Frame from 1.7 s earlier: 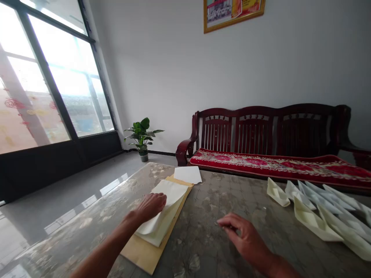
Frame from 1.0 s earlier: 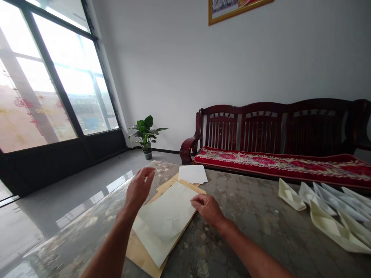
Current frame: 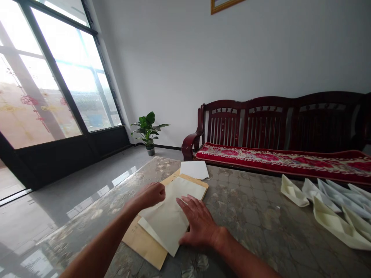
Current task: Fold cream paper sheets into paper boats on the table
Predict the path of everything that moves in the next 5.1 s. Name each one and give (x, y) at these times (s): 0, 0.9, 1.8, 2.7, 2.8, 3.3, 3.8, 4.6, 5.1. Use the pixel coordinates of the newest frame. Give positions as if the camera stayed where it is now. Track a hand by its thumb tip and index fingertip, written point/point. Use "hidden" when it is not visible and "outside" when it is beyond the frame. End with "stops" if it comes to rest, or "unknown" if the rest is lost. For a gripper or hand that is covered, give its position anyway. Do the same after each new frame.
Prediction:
cream paper sheet: (173, 210) (172, 214) (210, 193) (258, 201) (262, 203) (261, 211) (269, 224) (267, 226) (259, 224)
stack of cream paper: (168, 216) (169, 220) (171, 221) (175, 216) (175, 216) (187, 212) stops
brown paper envelope: (145, 244) (145, 244) (138, 233) (139, 233) (139, 233) (139, 233) (139, 233) (139, 233) hidden
left hand: (160, 197)/(160, 200) (157, 174)/(162, 184) (192, 190)/(189, 181) (193, 190)/(189, 183) (193, 190)/(189, 184) (223, 210)/(222, 185) (234, 224)/(240, 222) (236, 223)/(237, 225) (221, 223)/(222, 196)
right hand: (180, 243)/(178, 200) (192, 205)/(192, 205) (225, 186)/(227, 191) (282, 198)/(282, 204) (288, 198)/(284, 200) (296, 222)/(302, 224) (299, 236)/(283, 224) (311, 247)/(292, 230) (305, 249)/(291, 238)

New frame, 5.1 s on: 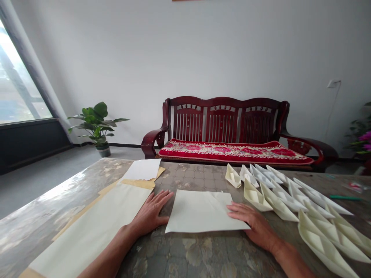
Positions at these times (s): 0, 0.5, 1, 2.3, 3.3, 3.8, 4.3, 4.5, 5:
cream paper sheet: (204, 212) (206, 209) (204, 205) (201, 205) (205, 205) (205, 205) (205, 205) (204, 204) (198, 202)
left hand: (170, 220)/(174, 192) (177, 218)/(184, 215) (179, 208)/(175, 216) (173, 205)/(173, 198) (199, 212)/(200, 196) (196, 209)/(197, 195) (180, 201)/(181, 189) (178, 197)/(178, 188) (196, 218)/(200, 202)
right hand: (234, 223)/(226, 216) (234, 222)/(226, 212) (230, 210)/(229, 215) (228, 205)/(231, 202) (217, 204)/(215, 198) unknown

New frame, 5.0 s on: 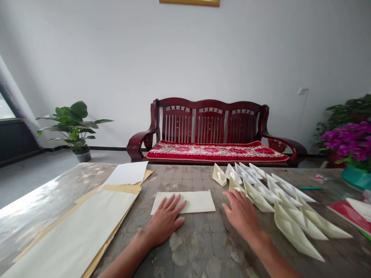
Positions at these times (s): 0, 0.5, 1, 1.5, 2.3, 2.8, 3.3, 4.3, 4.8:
cream paper boat: (237, 186) (239, 168) (221, 170) (208, 177) (211, 203) (216, 203) (217, 203) (213, 201) (212, 198)
cream paper boat: (219, 176) (219, 176) (217, 174) (201, 179) (204, 198) (208, 200) (207, 199) hidden hidden
cream paper boat: (259, 198) (259, 198) (259, 198) (259, 198) (259, 198) (248, 188) (220, 190) (213, 201) hidden
off-white paper boat: (232, 174) (232, 174) (232, 174) (232, 174) (232, 174) (232, 174) (232, 174) (227, 179) (220, 184)
left hand: (184, 219)/(188, 203) (180, 212)/(186, 204) (181, 210)/(188, 209) (201, 182)/(202, 182) (207, 188)/(207, 190) (208, 188)/(208, 191) (209, 188)/(209, 190) (207, 187)/(205, 189) (206, 185)/(205, 186)
right hand: (227, 203)/(225, 197) (244, 180)/(244, 181) (222, 179)/(224, 181) (219, 189)/(217, 192) (218, 202)/(214, 207) (255, 196)/(249, 190) (234, 202)/(226, 200) (238, 185)/(229, 177) (225, 187)/(223, 192)

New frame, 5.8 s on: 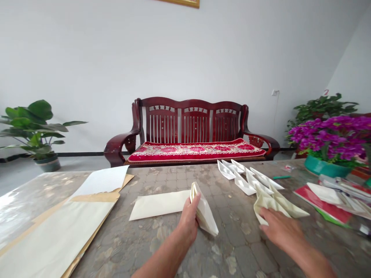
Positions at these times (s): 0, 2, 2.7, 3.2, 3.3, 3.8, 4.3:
cream paper boat: (203, 211) (209, 219) (208, 223) (219, 226) (224, 226) (213, 211) (205, 206)
off-white paper boat: (258, 185) (265, 197) hidden hidden hidden hidden hidden
white paper boat: (244, 185) (244, 185) (244, 185) (234, 179) (233, 178) (237, 178) (216, 204)
left hand: (200, 194)/(199, 196) (202, 193)/(206, 200) (197, 197)/(206, 200) (208, 201)/(202, 198) (226, 220)/(205, 197) (215, 203)/(204, 191) (204, 196)/(197, 187)
right hand: (266, 222)/(261, 216) (267, 209)/(270, 198) (257, 179)/(250, 173) (239, 183)/(241, 178) (232, 185)/(239, 179) (240, 185)/(241, 189) (218, 202)/(219, 209)

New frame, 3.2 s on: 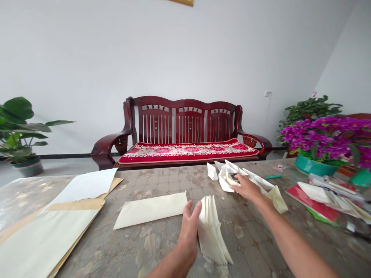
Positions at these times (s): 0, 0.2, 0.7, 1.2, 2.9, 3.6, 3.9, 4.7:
cream paper boat: (212, 230) (216, 230) (205, 215) (197, 211) outside hidden hidden hidden
white paper boat: (227, 181) (226, 179) (230, 179) (208, 209) hidden hidden hidden hidden
white paper boat: (212, 172) (212, 172) (212, 172) (212, 172) (212, 172) (204, 171) (208, 168) (213, 180)
white paper boat: (221, 167) (221, 167) (221, 167) (221, 167) (215, 174) (213, 181) (213, 181) (221, 183)
left hand: (200, 204)/(194, 201) (218, 224)/(197, 200) (207, 207)/(196, 194) (196, 200)/(189, 190) unknown
right hand: (232, 184)/(235, 179) (225, 187)/(232, 180) (233, 186)/(234, 190) (210, 206)/(210, 214) (211, 182)/(214, 174) (220, 190)/(215, 188) (212, 189)/(209, 174) (231, 189)/(227, 193)

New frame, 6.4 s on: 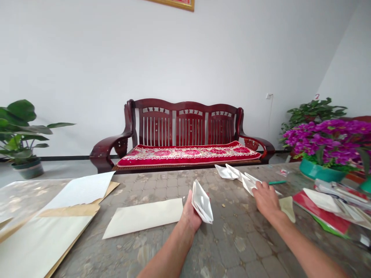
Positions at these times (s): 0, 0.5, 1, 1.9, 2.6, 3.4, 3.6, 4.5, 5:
white paper boat: (249, 184) (232, 182) (209, 201) hidden hidden hidden hidden hidden hidden
white paper boat: (225, 172) (225, 172) (225, 172) (223, 172) (207, 206) hidden hidden hidden hidden
white paper boat: (234, 171) (234, 171) (234, 171) (234, 171) (234, 171) (234, 172) (230, 173) (206, 208) hidden
right hand: (248, 193)/(248, 190) (239, 192)/(238, 192) (218, 201)/(216, 204) (224, 177)/(224, 172) (217, 205)/(215, 207) (234, 177)/(235, 173) (234, 177)/(232, 174) (215, 208)/(210, 212) (249, 179)/(252, 175)

